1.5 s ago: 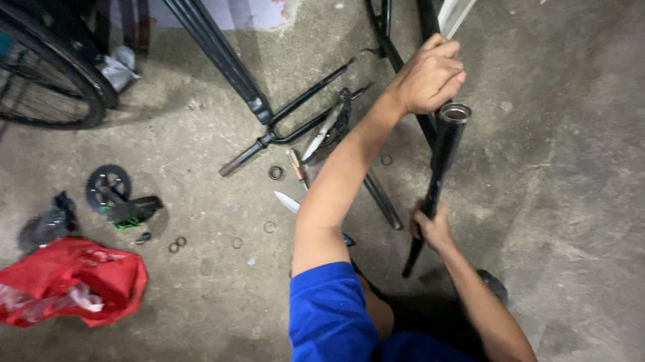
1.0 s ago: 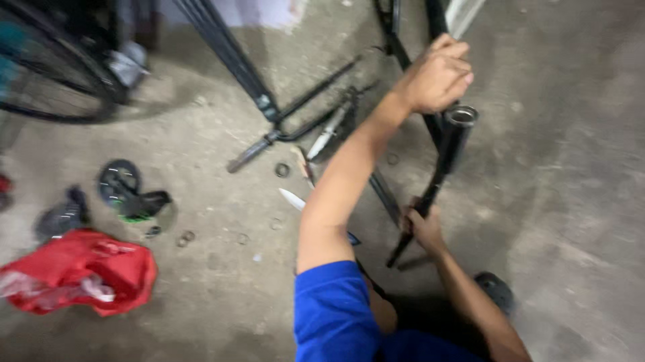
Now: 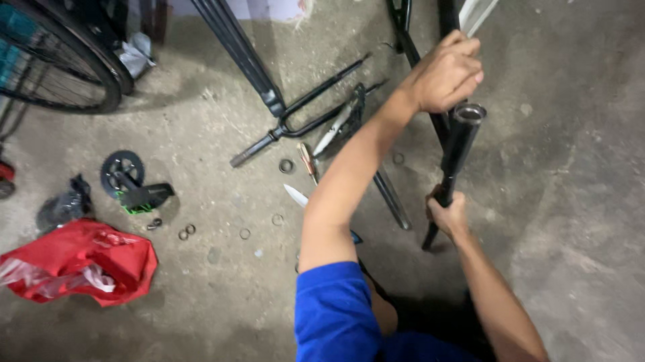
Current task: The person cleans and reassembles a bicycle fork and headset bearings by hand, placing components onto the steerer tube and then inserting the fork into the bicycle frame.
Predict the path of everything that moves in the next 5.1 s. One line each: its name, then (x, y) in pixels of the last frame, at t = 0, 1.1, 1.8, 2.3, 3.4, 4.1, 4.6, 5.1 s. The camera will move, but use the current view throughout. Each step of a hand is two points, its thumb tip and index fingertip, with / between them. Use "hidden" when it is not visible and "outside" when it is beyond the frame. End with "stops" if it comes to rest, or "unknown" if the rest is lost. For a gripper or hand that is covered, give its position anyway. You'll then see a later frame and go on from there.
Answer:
long black metal tube: (441, 203) (430, 213) (423, 215) (429, 211) (423, 223) (426, 204) (444, 212) (433, 207)
right hand: (431, 203)/(433, 208) (424, 210)/(426, 215) (413, 208)/(417, 215) (419, 212)/(422, 217) (406, 221)/(410, 224) (418, 197)/(420, 204) (430, 210)/(432, 218) (419, 205)/(422, 212)

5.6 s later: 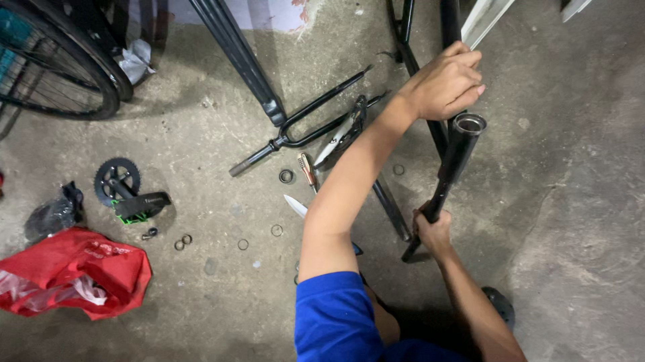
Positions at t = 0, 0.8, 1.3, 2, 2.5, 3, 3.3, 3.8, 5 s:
black bicycle frame: (443, 93) (441, 92) (446, 90) (442, 91) (442, 91) (438, 92) (439, 93) (437, 93) (422, 85)
long black metal tube: (430, 214) (424, 206) (434, 230) (425, 224) (429, 227) (427, 228) (425, 215) (422, 225) (409, 221)
left hand: (483, 92)/(466, 96) (484, 88)/(470, 87) (483, 90)/(465, 94) (480, 84)/(463, 89) (478, 84)/(462, 89) (475, 84)/(457, 91) (478, 84)/(460, 92) (472, 85)/(458, 93) (466, 83)/(453, 82)
right hand: (418, 212)/(420, 218) (422, 200)/(425, 206) (417, 228)/(421, 235) (426, 224)/(419, 220) (433, 228)/(423, 225) (413, 217)/(417, 230) (411, 204)/(415, 215) (408, 221)/(408, 230) (402, 224)/(403, 224)

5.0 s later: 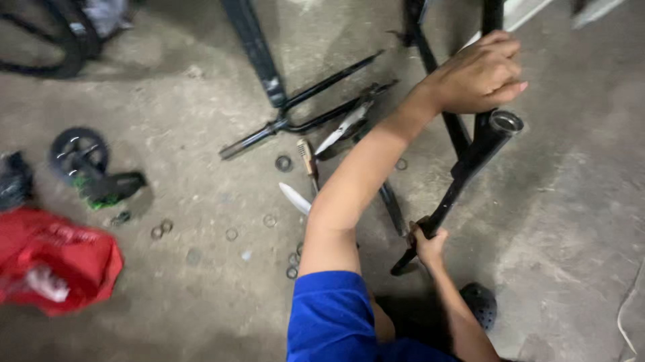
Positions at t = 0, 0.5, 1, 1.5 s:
black bicycle frame: (476, 88) (496, 105) (490, 100) (518, 110)
long black metal tube: (430, 225) (506, 154) (532, 63) (558, 81)
left hand: (530, 91)/(511, 88) (542, 112)/(547, 105) (537, 96)/(535, 85) (564, 111)/(561, 100)
right hand: (423, 228)/(424, 228) (504, 147)/(490, 158) (502, 80)/(499, 73) (527, 81)/(546, 68)

